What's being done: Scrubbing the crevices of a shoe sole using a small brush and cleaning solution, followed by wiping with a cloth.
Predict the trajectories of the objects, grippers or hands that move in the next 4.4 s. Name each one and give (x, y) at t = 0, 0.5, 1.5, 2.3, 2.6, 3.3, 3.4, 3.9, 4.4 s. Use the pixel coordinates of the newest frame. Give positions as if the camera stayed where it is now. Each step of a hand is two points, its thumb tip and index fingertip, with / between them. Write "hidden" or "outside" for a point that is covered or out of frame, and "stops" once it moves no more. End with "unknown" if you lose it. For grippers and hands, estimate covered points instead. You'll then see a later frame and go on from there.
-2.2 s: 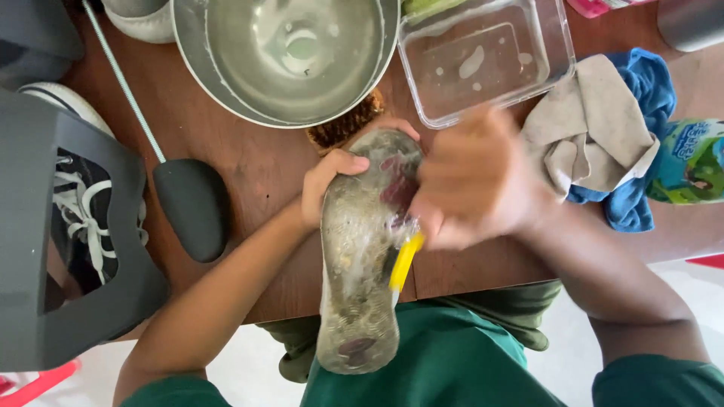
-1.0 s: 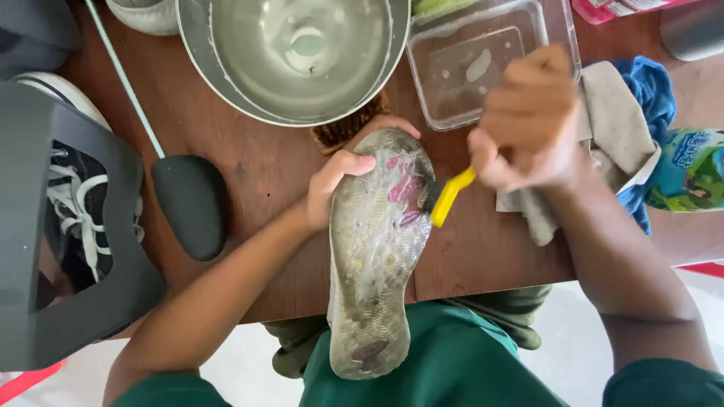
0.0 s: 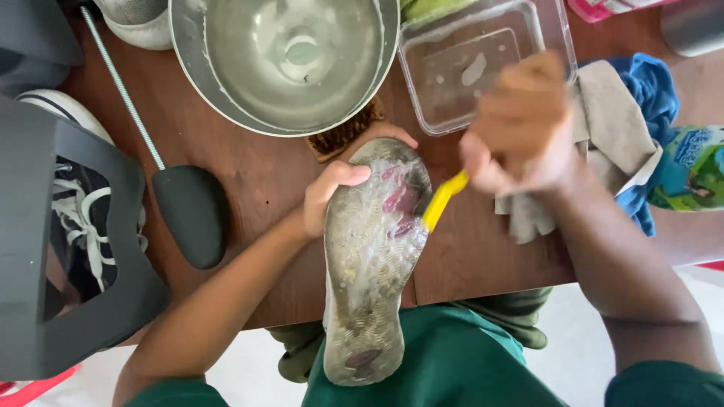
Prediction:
small yellow brush: (462, 179) (423, 231) (423, 214) (396, 263) (404, 265) (356, 50) (339, 55) (377, 50) (396, 203)
left hand: (366, 171)/(412, 148) (365, 171)/(412, 148) (367, 169)/(408, 148) (374, 169)/(410, 149) (374, 165)/(409, 145) (325, 117)/(402, 140) (333, 122)/(401, 140) (360, 176)/(406, 143) (372, 155)/(413, 152)
right hand: (462, 151)/(500, 170) (429, 184)/(469, 195) (436, 171)/(479, 198) (400, 227)/(445, 238) (408, 218)/(453, 227) (357, 48)/(389, 35) (339, 51)/(355, 35) (382, 43)/(395, 27) (396, 166)/(443, 167)

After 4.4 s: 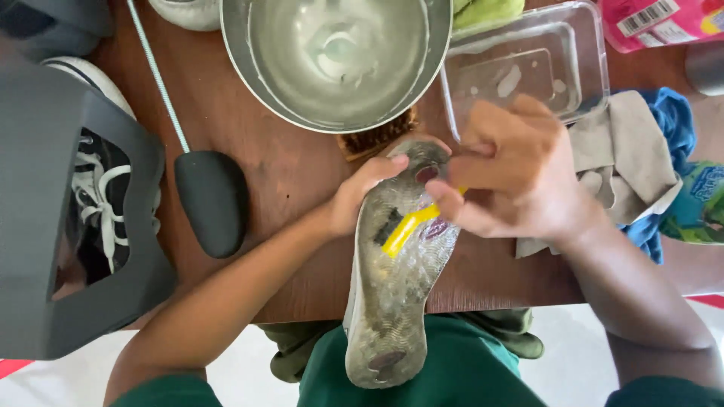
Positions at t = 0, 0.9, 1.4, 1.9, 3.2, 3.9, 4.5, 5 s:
grey sneaker with dirty sole: (396, 262) (396, 267) (393, 270) (405, 271) (409, 274) (409, 272) stops
small yellow brush: (436, 209) (407, 227) (406, 271) (462, 178) (445, 187) (425, 222) (456, 172) (450, 179)
left hand: (407, 159)/(445, 160) (415, 163)/(447, 158) (415, 164)/(453, 162) (414, 159)/(453, 164) (405, 149)/(443, 162) (407, 149)/(445, 156) stops
right hand: (444, 173)/(483, 177) (413, 218)/(442, 197) (425, 212)/(455, 234) (469, 146)/(499, 176) (467, 145)/(488, 180) (450, 162)/(480, 190) (479, 134)/(501, 175) (456, 150)/(491, 175)

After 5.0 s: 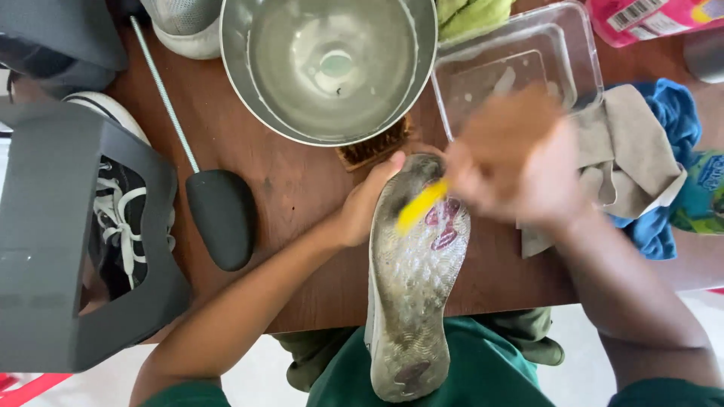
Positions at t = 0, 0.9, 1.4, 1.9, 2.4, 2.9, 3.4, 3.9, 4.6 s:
grey sneaker with dirty sole: (414, 277) (412, 281) (412, 284) (393, 285) (396, 285) stops
small yellow brush: (442, 187) (427, 205) (469, 153) (437, 250) (466, 180) (438, 228) (460, 188) (422, 250) (429, 228)
left hand: (402, 155)/(442, 162) (401, 158)/(444, 166) (401, 173)/(439, 161) (411, 191)/(445, 179) (412, 181)/(447, 182) (412, 182)/(444, 181) (411, 171)/(446, 179) (411, 173)/(446, 180) (408, 172)/(440, 176)
right hand: (445, 158)/(482, 180) (449, 151)/(474, 188) (488, 103)/(525, 148) (457, 191)/(492, 208) (476, 138)/(514, 174) (445, 178)/(483, 203) (473, 160)/(503, 183) (438, 202)/(468, 222) (436, 187)/(476, 210)

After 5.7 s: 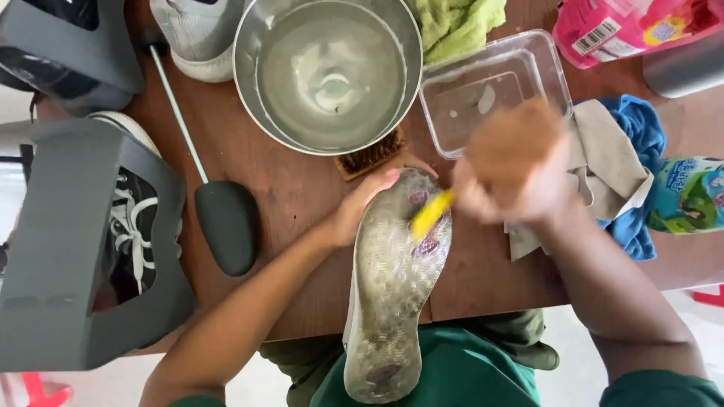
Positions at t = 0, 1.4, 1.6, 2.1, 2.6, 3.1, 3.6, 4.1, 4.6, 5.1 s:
grey sneaker with dirty sole: (394, 285) (391, 268) (391, 268) (389, 263) (391, 266) (370, 281) (373, 274) (375, 275) (370, 274) (370, 278)
small yellow brush: (448, 197) (385, 83) (386, 84) (391, 80) (430, 80) (447, 168) (453, 202) (453, 228) (465, 171) (451, 206)
left hand: (395, 161)/(432, 164) (338, 135)/(425, 156) (338, 135)/(426, 153) (340, 134)/(425, 154) (392, 186)/(428, 167) (398, 197)/(440, 199) (395, 198)/(436, 197) (393, 198)/(434, 198) (391, 191)/(431, 192) (394, 196)/(431, 196)
right hand: (446, 193)/(475, 206) (414, 90)/(392, 69) (414, 89)/(394, 73) (422, 80)/(411, 74) (450, 69)/(469, 74) (434, 170)/(466, 162) (438, 167)/(475, 179) (457, 173)/(489, 188) (466, 136)/(497, 160) (450, 160)/(487, 178)

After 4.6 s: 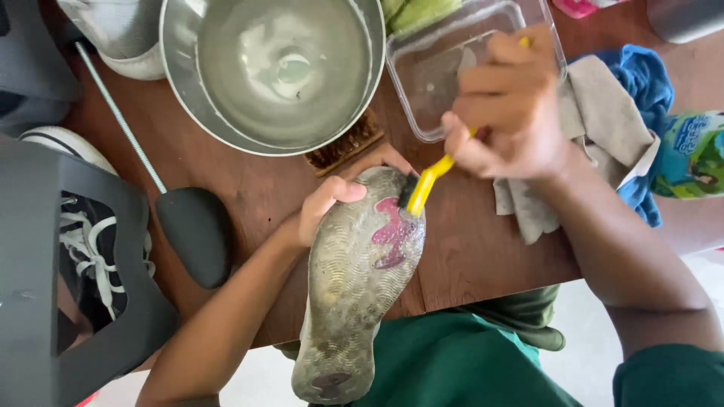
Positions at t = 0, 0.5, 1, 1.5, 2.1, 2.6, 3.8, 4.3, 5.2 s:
grey sneaker with dirty sole: (351, 285) (349, 293) (353, 289) (355, 295) (361, 287) (373, 284) (386, 279) (380, 282) (390, 281)
small yellow brush: (446, 163) (433, 203) (441, 184) (411, 236) (404, 252) (401, 224) (417, 190) (391, 262) (383, 254)
left hand: (364, 192)/(412, 184) (366, 201)/(411, 192) (361, 186)/(410, 178) (360, 186)/(402, 177) (364, 180)/(407, 169) (367, 181)/(409, 164) (368, 166)/(396, 165) (366, 168)/(402, 161) (365, 153)/(409, 159)
right hand: (442, 123)/(483, 145) (427, 152)/(472, 166) (440, 139)/(476, 162) (410, 178)/(447, 194) (419, 192)/(452, 208) (405, 189)/(450, 203) (420, 158)/(464, 187) (399, 195)/(441, 201) (393, 179)/(429, 200)

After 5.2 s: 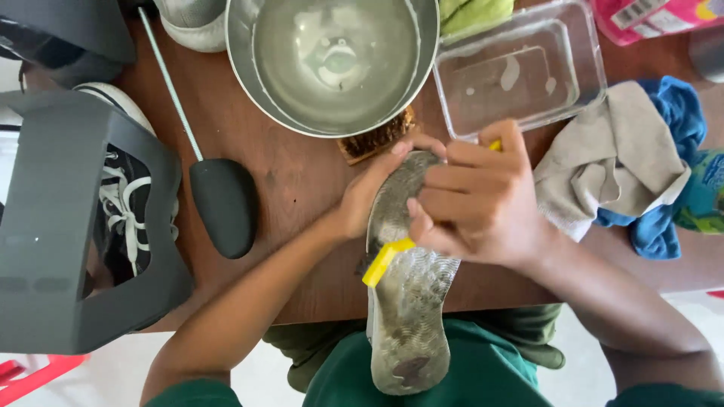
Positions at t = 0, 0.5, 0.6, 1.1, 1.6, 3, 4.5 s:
grey sneaker with dirty sole: (409, 271) (413, 274) (410, 271) (416, 274) (411, 272) (408, 282) (494, 267)
small yellow brush: (409, 242) (453, 170) (433, 238) (474, 180) (428, 256) (499, 199) (467, 189)
left hand: (403, 145)/(443, 157) (404, 145)/(442, 156) (407, 149)/(445, 161) (406, 150)/(443, 160) (411, 151)/(447, 160) (411, 200)/(438, 181) (436, 236)/(471, 237)
right hand: (431, 170)/(460, 196) (468, 123)/(507, 161) (449, 176)/(490, 201) (470, 161)/(496, 179) (433, 212)/(467, 228) (497, 153)/(537, 179) (661, 169)/(687, 143)

